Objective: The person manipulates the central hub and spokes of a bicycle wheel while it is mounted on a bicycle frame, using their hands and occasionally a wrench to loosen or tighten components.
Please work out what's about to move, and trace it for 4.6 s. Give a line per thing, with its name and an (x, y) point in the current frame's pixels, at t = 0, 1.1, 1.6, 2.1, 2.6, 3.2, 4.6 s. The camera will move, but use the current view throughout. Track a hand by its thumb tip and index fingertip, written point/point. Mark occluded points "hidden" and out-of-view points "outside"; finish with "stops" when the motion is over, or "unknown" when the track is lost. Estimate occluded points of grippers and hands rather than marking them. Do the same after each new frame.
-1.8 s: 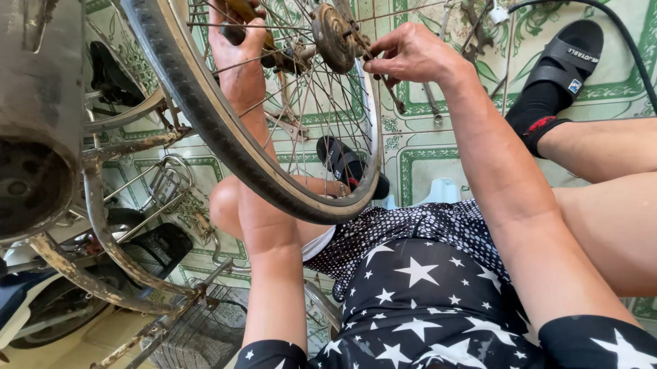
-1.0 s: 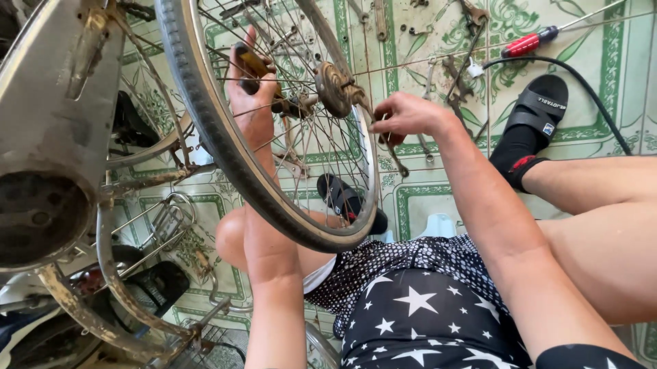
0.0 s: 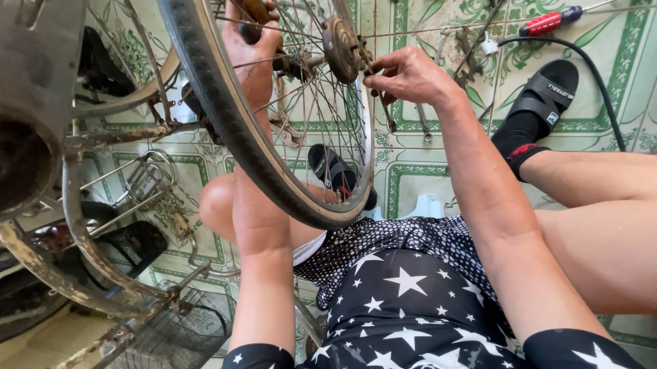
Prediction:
bicycle wheel: (305, 64) (287, 76) (299, 71) (305, 67) (303, 68) (305, 67) (304, 60)
metal combination wrench: (379, 90) (364, 126) (391, 82) (381, 80) (377, 79) (378, 78) (380, 106)
left hand: (274, 27)/(266, 12) (270, 30)/(258, 29) (267, 29)/(256, 9) (279, 31)/(268, 25) (280, 27)/(268, 33) (287, 28)/(279, 37) (276, 26)/(268, 26)
right hand: (367, 82)/(364, 76) (357, 117)/(362, 117) (382, 79)/(381, 71) (371, 77)/(372, 68) (368, 75)/(367, 69) (369, 74)/(368, 66) (367, 97)/(377, 98)

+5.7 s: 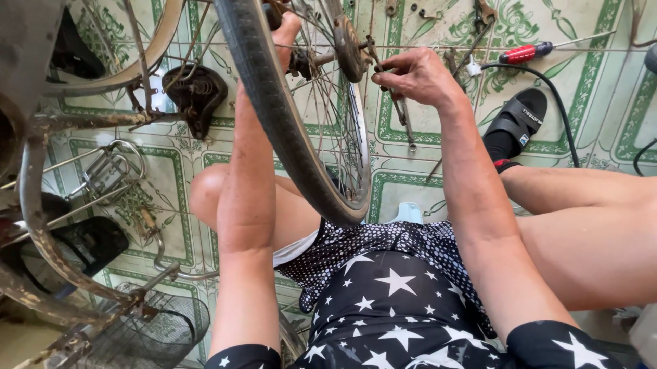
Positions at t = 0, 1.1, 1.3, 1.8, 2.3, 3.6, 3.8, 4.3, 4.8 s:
metal combination wrench: (388, 82) (378, 110) (393, 92) (391, 80) (389, 79) (380, 107) (394, 109) (390, 85) (388, 83)
right hand: (378, 78)/(378, 69) (369, 98)/(376, 104) (383, 90)/(382, 85) (382, 77)/(383, 69) (381, 75)/(381, 66) (370, 86)/(376, 96) (380, 102)/(385, 102) (380, 79)/(379, 72) (380, 76)/(378, 70)

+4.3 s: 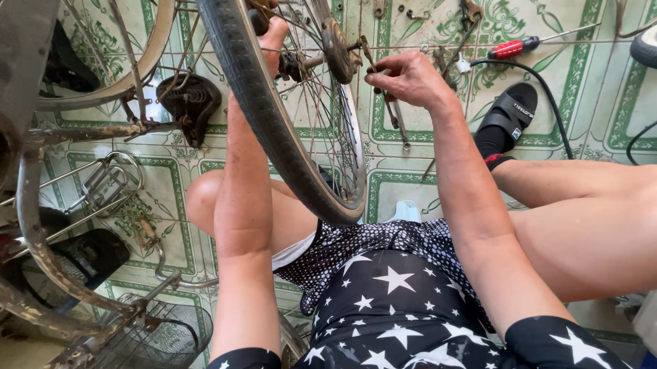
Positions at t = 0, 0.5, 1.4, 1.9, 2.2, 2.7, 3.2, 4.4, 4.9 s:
metal combination wrench: (380, 84) (377, 82) (372, 90) (374, 106) (381, 81) (376, 76) (375, 80) (376, 95) (386, 76)
left hand: (279, 22)/(272, 29) (280, 22)/(274, 31) (279, 19)/(275, 31) (279, 19)/(273, 34) (278, 19)/(271, 37) (278, 21)/(272, 39) (280, 24)/(278, 32) (277, 21)/(273, 29) (282, 25)/(272, 8)
right hand: (369, 79)/(369, 72) (369, 75)/(368, 69) (360, 80)/(362, 80) (361, 92)/(369, 99) (370, 75)/(372, 75) (366, 73)/(366, 68) (365, 75)/(365, 68) (358, 78)/(367, 84) (375, 73)/(376, 66)

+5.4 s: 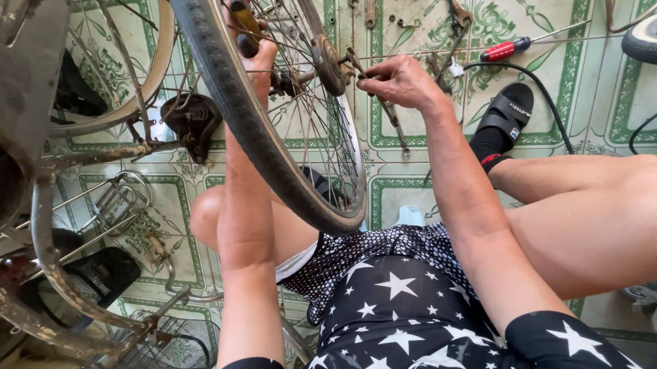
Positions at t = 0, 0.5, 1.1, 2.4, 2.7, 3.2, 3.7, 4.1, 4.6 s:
metal combination wrench: (373, 88) (369, 91) (369, 94) (370, 95) (367, 94) (361, 109) (378, 110) (372, 83) (362, 66)
left hand: (265, 43)/(239, 1) (266, 41)/(245, 5) (267, 40)/(253, 20) (267, 38)/(260, 41) (262, 36)/(258, 43) (260, 36)/(258, 43) (269, 40)/(262, 37) (265, 38)/(255, 22) (269, 40)/(251, 9)
right hand: (362, 84)/(362, 77) (358, 85)/(357, 81) (357, 86)/(355, 83) (357, 88)/(357, 82) (355, 86)/(355, 82) (346, 86)/(355, 98) (361, 102)/(370, 106) (361, 82)/(364, 72) (362, 78)/(361, 63)

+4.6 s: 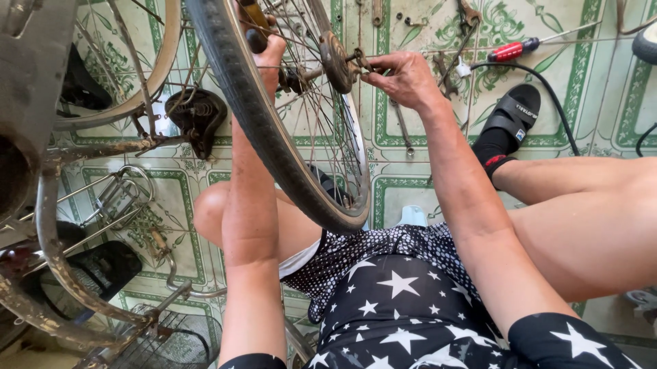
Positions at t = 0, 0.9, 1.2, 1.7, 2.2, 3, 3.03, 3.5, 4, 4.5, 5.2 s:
metal combination wrench: (368, 67) (354, 42) (346, 40) (361, 119) (376, 112) (375, 87) (375, 87) (374, 86) (364, 110) (388, 96) (380, 96)
left hand: (276, 38)/(258, 7) (284, 49)/(252, 3) (281, 51)/(246, 4) (283, 48)/(274, 44) (279, 44)/(248, 3) (277, 40)/(258, 6) (277, 41)/(257, 4) (278, 43)/(256, 5) (277, 36)/(268, 26) stops
right hand: (367, 78)/(366, 63) (359, 79)/(355, 68) (351, 78)/(348, 66) (348, 98)/(355, 105) (364, 109)/(366, 107) (367, 86)/(366, 76) (366, 86)/(366, 75) (364, 84)/(364, 74) (350, 88)/(358, 99) (374, 93)/(377, 85) (365, 87)/(365, 86)

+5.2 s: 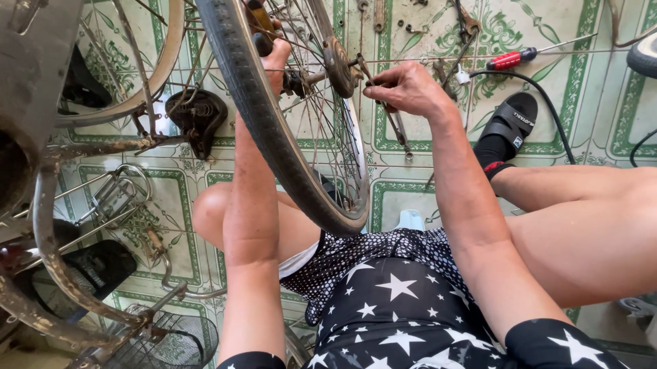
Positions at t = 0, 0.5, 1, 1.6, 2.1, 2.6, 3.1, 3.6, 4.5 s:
metal combination wrench: (382, 99) (379, 99) (372, 112) (391, 98) (381, 91) (375, 88) (372, 89) (367, 114) (383, 91)
left hand: (280, 41)/(273, 27) (282, 46)/(275, 32) (282, 48)/(275, 35) (281, 43)/(272, 28) (283, 41)/(269, 13) (281, 47)/(273, 44) (288, 38)/(289, 52) (286, 38)/(282, 42) (286, 36)/(277, 28)
right hand: (367, 90)/(367, 89) (365, 89)/(366, 88) (355, 87)/(363, 93) (378, 92)/(378, 87) (369, 86)/(371, 76) (365, 85)/(365, 77) (360, 86)/(359, 79) (351, 91)/(359, 98) (370, 83)/(371, 77)

